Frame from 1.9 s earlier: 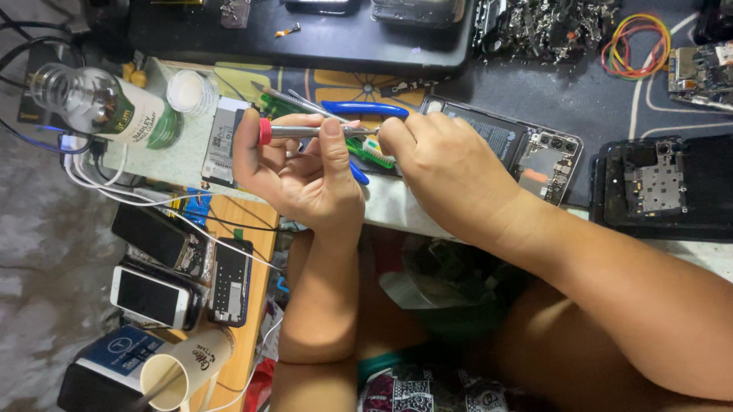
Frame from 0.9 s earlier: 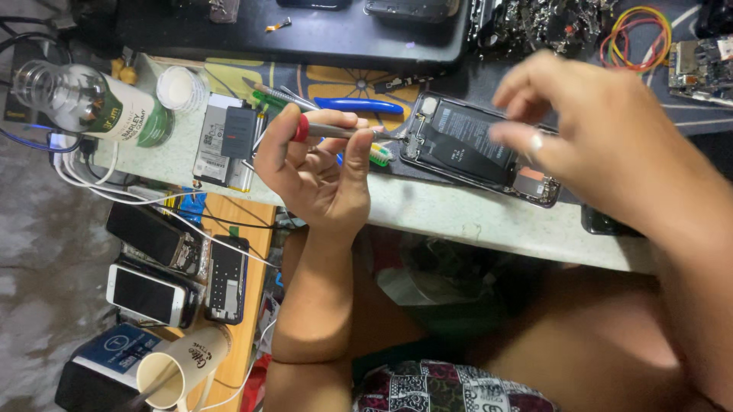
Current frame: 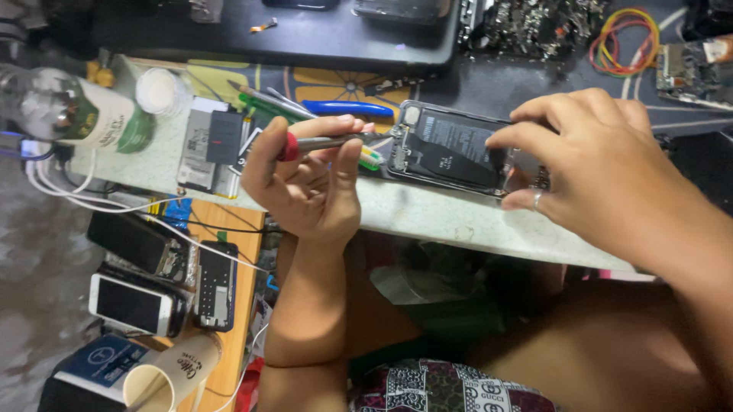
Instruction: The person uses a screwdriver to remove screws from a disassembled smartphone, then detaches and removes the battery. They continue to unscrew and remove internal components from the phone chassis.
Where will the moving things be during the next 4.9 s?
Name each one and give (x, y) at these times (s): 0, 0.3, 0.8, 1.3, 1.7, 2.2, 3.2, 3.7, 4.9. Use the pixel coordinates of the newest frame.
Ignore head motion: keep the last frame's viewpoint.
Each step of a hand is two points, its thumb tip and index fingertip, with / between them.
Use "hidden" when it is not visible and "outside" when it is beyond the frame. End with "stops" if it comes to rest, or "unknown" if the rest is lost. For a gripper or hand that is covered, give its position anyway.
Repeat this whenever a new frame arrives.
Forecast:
red-capped metal screwdriver: (326, 142) (338, 142) (332, 144) (294, 148) (284, 144) (282, 145) (284, 148) (289, 151) (359, 180)
opened smartphone with exposed battery: (467, 151) (480, 152) (473, 152) (461, 164) (533, 176) (541, 197) (488, 164) (490, 165) (465, 168)
left hand: (355, 145)/(275, 123) (366, 147)/(289, 125) (358, 147)/(279, 123) (316, 143)/(229, 141) (310, 143)/(214, 139) (308, 143)/(208, 137) (311, 146)/(215, 140) (314, 149)/(216, 142) (365, 195)/(318, 204)
right hand: (512, 207)/(503, 143) (584, 180)/(578, 123) (495, 204)/(509, 121) (470, 161)/(490, 139) (561, 190)/(553, 111) (578, 211)/(565, 177) (470, 212)/(464, 155) (476, 211)/(471, 146) (435, 206)/(435, 119)

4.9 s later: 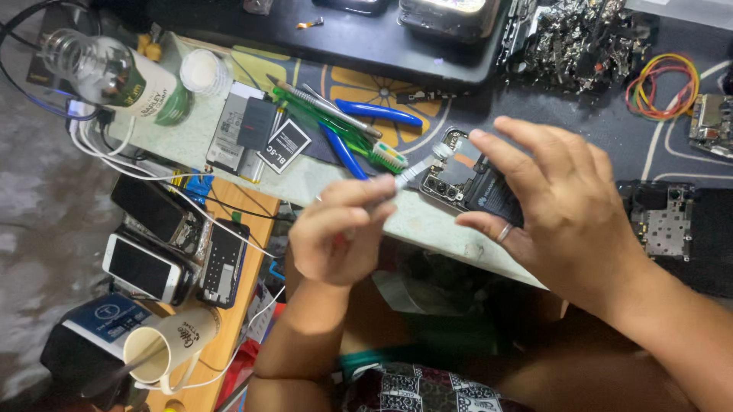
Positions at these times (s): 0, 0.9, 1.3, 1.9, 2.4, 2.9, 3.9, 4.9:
red-capped metal screwdriver: (395, 185) (492, 127) (529, 80) (605, 70) (592, 92) (603, 109) (572, 123) (569, 120)
metal craft knife: (324, 108) (353, 117) (342, 105) (298, 140) (415, 253) (430, 248) (422, 257) (433, 256)
left hand: (397, 200)/(353, 203) (318, 122)/(343, 102) (326, 111)/(339, 104) (338, 151)/(313, 123) (433, 245)/(430, 244) (437, 255)/(452, 238) (433, 250)/(446, 244) (437, 262)/(447, 251)
right hand: (462, 220)/(479, 137) (536, 147)/(531, 138) (555, 133)/(533, 130) (564, 116)/(566, 104) (546, 133)/(567, 133) (553, 126)/(537, 159) (530, 146)/(505, 157) (527, 147)/(504, 156)

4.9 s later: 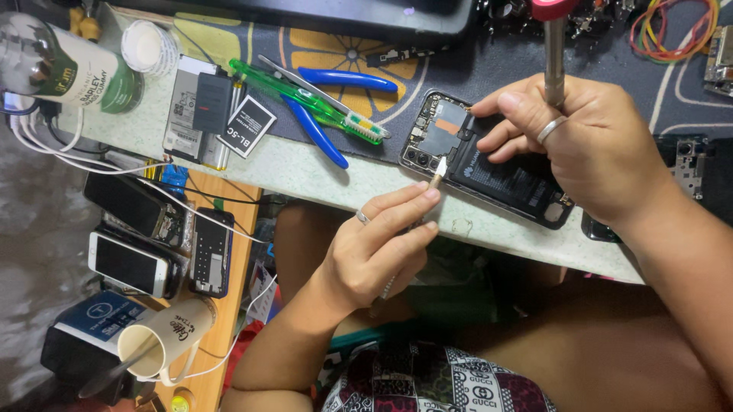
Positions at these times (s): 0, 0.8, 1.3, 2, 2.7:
red-capped metal screwdriver: (554, 64) (555, 63) (553, 65) (546, 67) (565, 46)
metal craft knife: (413, 229) (430, 244) (446, 227) (441, 235) (424, 206)
left hand: (419, 235)/(426, 223) (443, 242)/(445, 221) (460, 244)/(460, 224) (454, 246)/(457, 227) (441, 211)/(448, 188)
right hand: (508, 100)/(485, 114) (510, 100)/(487, 113) (508, 102)/(485, 115) (507, 101)/(485, 114) (522, 86)/(491, 110)

